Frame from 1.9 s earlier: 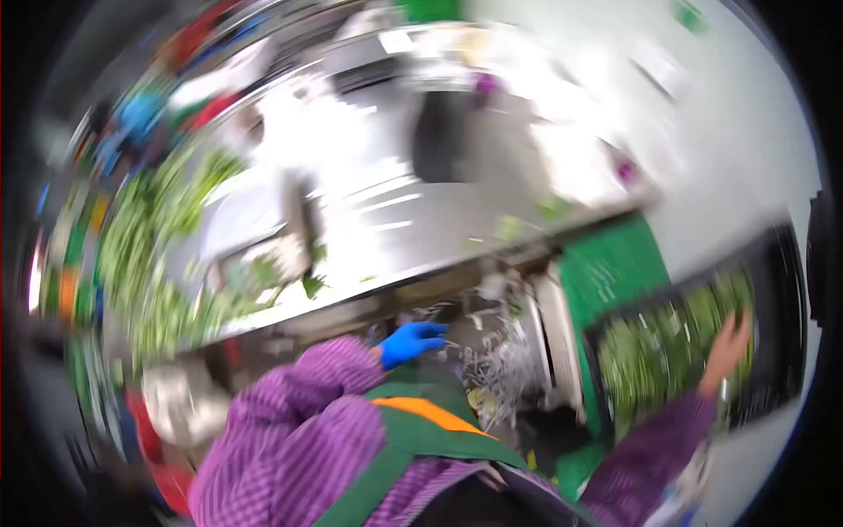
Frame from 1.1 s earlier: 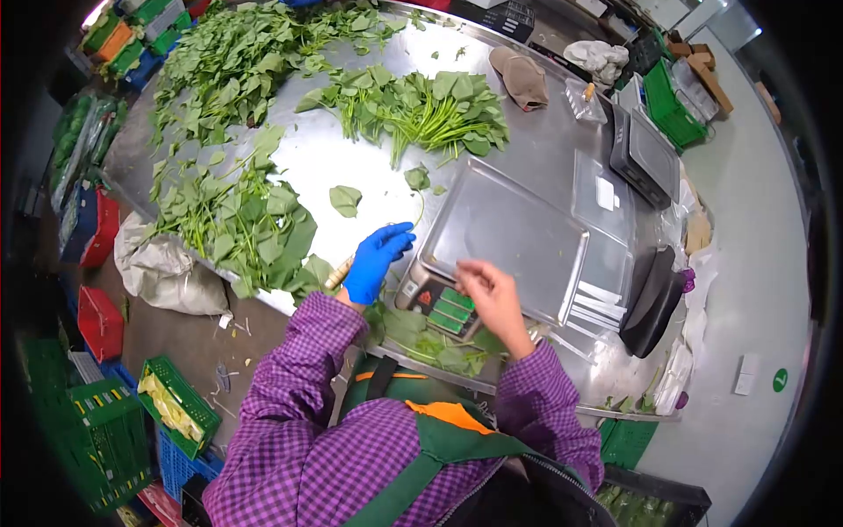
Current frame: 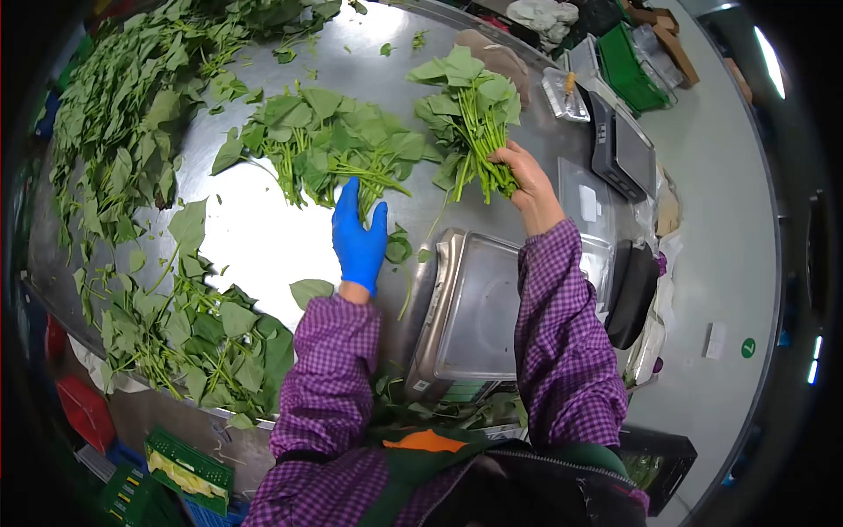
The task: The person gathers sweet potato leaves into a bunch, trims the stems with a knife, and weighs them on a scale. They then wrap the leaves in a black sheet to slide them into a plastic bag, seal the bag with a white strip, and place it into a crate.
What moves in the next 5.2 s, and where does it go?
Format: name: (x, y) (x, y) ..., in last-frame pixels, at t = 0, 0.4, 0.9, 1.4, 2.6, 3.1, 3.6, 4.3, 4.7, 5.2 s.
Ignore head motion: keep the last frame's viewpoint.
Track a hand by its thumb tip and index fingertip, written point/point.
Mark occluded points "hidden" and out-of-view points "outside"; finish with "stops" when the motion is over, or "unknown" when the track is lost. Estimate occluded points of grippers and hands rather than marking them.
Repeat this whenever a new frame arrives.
bunch of sweet potato leaves: (474, 121) (561, 163) (547, 298) (542, 292) stops
handful of sweet potato leaves: hidden (340, 145) (340, 145) (340, 145) (342, 111) (333, 115) (320, 103) (523, 260) (529, 291) (518, 291)
small leafy sprig: hidden hidden hidden hidden hidden (382, 162) (395, 150) (628, 359) (595, 384) (497, 419)
left hand: (384, 204)/(356, 179) (548, 232)/(553, 216) (514, 360)/(502, 329) (362, 258)/(351, 235) (327, 154)/(307, 140) (317, 157)/(316, 147) (302, 157)/(306, 144) (509, 357)/(501, 315) (534, 368)/(498, 326) (495, 431)/(492, 409)
right hand: (490, 156)/(490, 139) (569, 230)/(571, 197) (539, 357)/(568, 324) (521, 381)/(520, 359) (392, 243)/(388, 228) (319, 183)/(327, 176) (388, 171)/(389, 175) (623, 374)/(618, 357) (595, 393)/(592, 379) (538, 426)/(536, 416)

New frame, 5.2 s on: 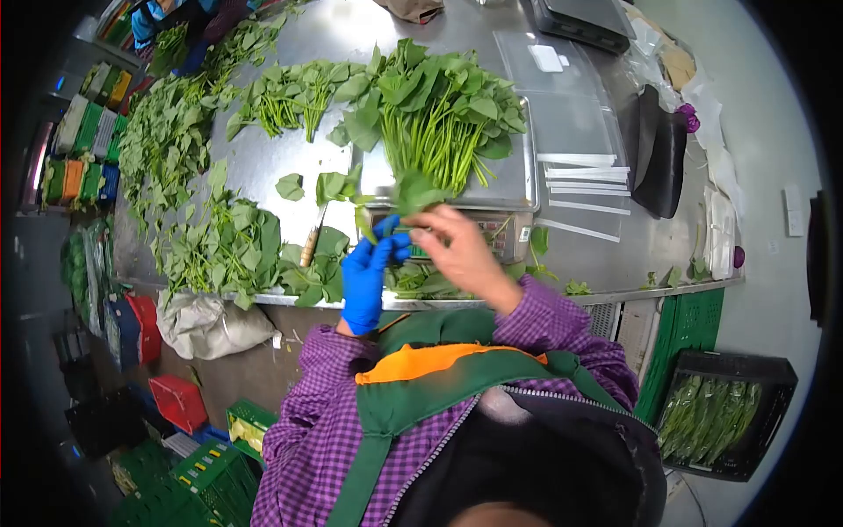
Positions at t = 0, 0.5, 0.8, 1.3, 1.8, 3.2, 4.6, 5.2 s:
bunch of sweet potato leaves: (437, 116) (437, 116) (437, 116) (437, 116) (441, 104) (631, 200) (649, 269) (661, 270)
handful of sweet potato leaves: (415, 116) (415, 116) (415, 116) (415, 116) (426, 102) (623, 193) hidden hidden
small leafy sprig: (362, 211) (313, 294) (301, 265) hidden hidden hidden hidden hidden
black plastic sheet: (657, 153) (656, 147) (660, 168) (621, 185) (621, 185) (640, 214) (636, 255) (647, 278)
left hand: (386, 242)/(388, 222) (333, 303)/(332, 287) (325, 270)/(324, 257) (357, 120)/(333, 116) (435, 127)/(434, 118) (595, 214)/(595, 187) (624, 267)/(618, 268) (572, 144)/(568, 137)
right hand: (428, 227)/(424, 214) (643, 172)/(658, 174) (647, 198)/(651, 200) (503, 171)/(513, 161) (429, 153)/(439, 139) (667, 249)/(665, 235) (655, 262)/(653, 232) (641, 321)/(671, 294)

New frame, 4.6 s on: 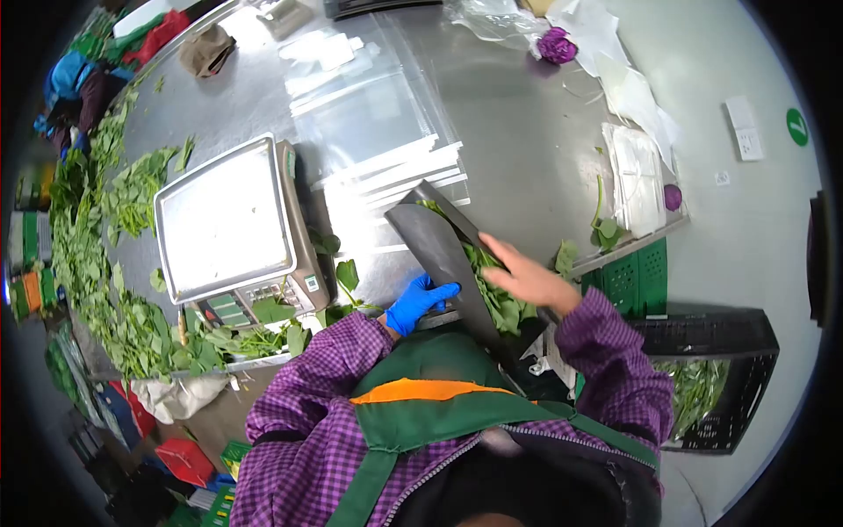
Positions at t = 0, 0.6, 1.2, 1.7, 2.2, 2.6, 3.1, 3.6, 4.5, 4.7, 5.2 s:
bunch of sweet potato leaves: (490, 279) (515, 273) (494, 289) (503, 274) (443, 250) (436, 256) (442, 263) (414, 287) hidden hidden (462, 334)
black plastic sheet: (461, 270) (492, 289) (473, 290) (470, 274) (436, 262) (427, 270) (516, 231) (495, 236) (499, 186) (499, 201) (630, 221)
clear plastic bag with label: (362, 105) (369, 112) (423, 139) (485, 177) (455, 211) (440, 254) (442, 292) (397, 299) (476, 310) (489, 329) (475, 301)
white sealing strip: hidden hidden hidden hidden hidden hidden hidden (397, 322) (549, 251) (543, 286) (511, 287)
left hand: (452, 285)/(453, 282) (371, 146)/(369, 137) (444, 192)/(444, 186) (469, 226)/(438, 187) (405, 250)/(400, 226) (384, 303)/(391, 291) (322, 341)/(302, 170) (376, 320)/(359, 211) (421, 345)/(389, 226) (438, 363)/(426, 246) (450, 336)/(466, 257)
right hand: (485, 277)/(487, 231) (494, 343)/(536, 301) (493, 348)/(526, 307) (483, 322)/(530, 281) (483, 271)/(493, 260) (465, 334)/(467, 334) (585, 316)/(559, 317) (449, 393)/(440, 388) (620, 420)/(620, 398) (614, 447)/(617, 420) unknown

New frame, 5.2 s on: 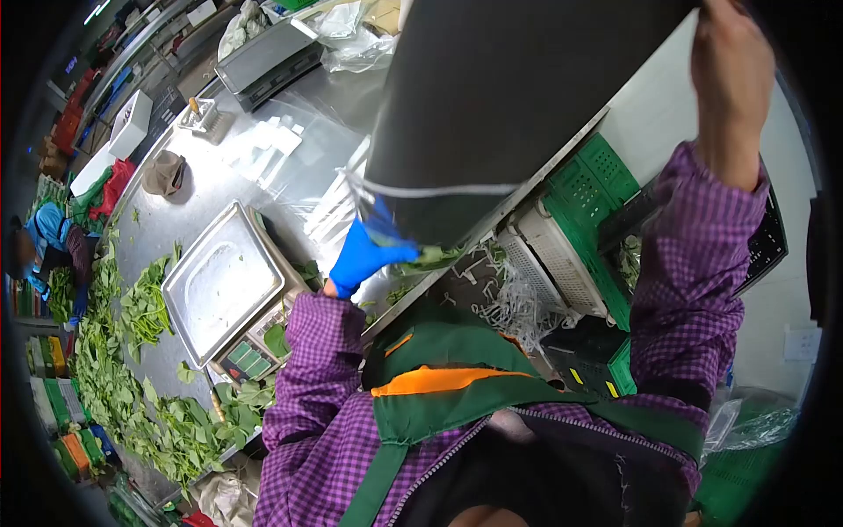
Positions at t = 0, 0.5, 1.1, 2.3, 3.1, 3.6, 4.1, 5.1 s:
bunch of sweet potato leaves: (428, 257) (398, 238) (406, 243) (406, 257) (404, 262) (401, 262) (395, 266) (531, 244)
black plastic sheet: (507, 105) (445, 111) stops
clear plastic bag with label: (421, 224) (416, 251) (426, 262) (424, 274) (405, 261) (402, 264) (395, 266) (531, 244)
white sealing strip: (435, 191) (479, 315) (483, 313) hidden hidden hidden hidden hidden
left hand: (411, 253)/(392, 191) (410, 311)/(409, 276) (405, 306)/(396, 299) (416, 354)/(426, 351) (367, 330)/(376, 327) (426, 313)/(405, 273) (382, 331)/(370, 291) (507, 260)/(506, 235)

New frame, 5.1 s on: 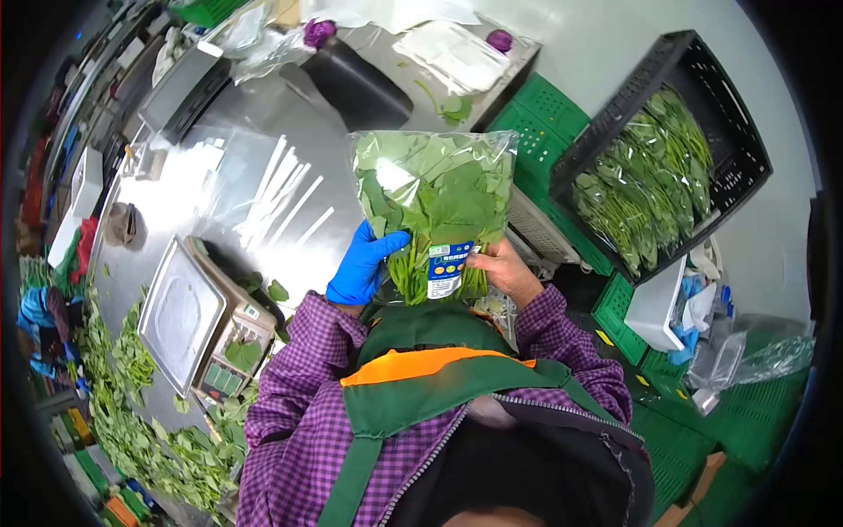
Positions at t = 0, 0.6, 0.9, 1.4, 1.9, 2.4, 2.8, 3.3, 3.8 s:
bunch of sweet potato leaves: (435, 213) (581, 213) (632, 232) (720, 133) (686, 137) hidden hidden hidden hidden
clear plastic bag with label: (435, 213) (581, 213) (632, 232) (720, 133) (686, 137) hidden hidden hidden hidden
left hand: (404, 238)/(406, 209) (560, 242)/(560, 203) (614, 215)/(616, 219) (630, 195)/(630, 207) (483, 260)/(483, 257) (297, 356)/(293, 340) (169, 428)/(170, 420) (143, 384)/(143, 399) (137, 373)/(129, 379)
right hand: (470, 260)/(461, 227) (607, 270)/(600, 248) (644, 280)/(661, 265) (736, 180)/(747, 168) (681, 176)/(691, 165) (323, 260)/(315, 256) (159, 399)/(159, 393) (145, 371)/(142, 340) (135, 350)/(133, 335)

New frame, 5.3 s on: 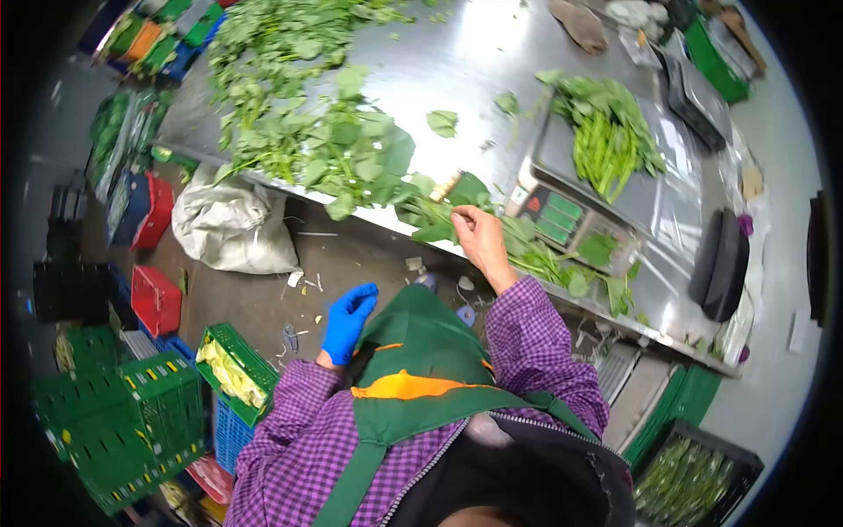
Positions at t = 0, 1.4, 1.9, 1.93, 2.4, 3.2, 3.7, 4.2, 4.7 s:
wooden-handled knife: (450, 182) (305, 71) (259, 101) (258, 101) (251, 120) (226, 112) (258, 85) (258, 83) (260, 25)
few thin leafy stems: hidden (253, 111) (253, 113) (252, 111) (253, 115) (191, 124) stops
thick bunch of leafy stems: hidden (255, 30) (255, 30) (255, 30) (255, 30) (255, 30) (255, 30) (255, 27) (237, 32)
left hand: (374, 301)/(373, 286) (241, 130)/(238, 130) (234, 130)/(236, 128) (231, 130)/(234, 128) (233, 128)/(241, 128) (187, 129)/(190, 135) (252, 39)/(255, 29) (258, 32)/(261, 19) (231, 41)/(234, 27)
right hand: (458, 217)/(461, 210) (300, 81)/(310, 79) (250, 112)/(252, 114) (249, 112)/(251, 114) (242, 126)/(246, 126) (217, 115)/(222, 114) (250, 88)/(254, 89) (247, 88)/(251, 89) (251, 28)/(259, 27)

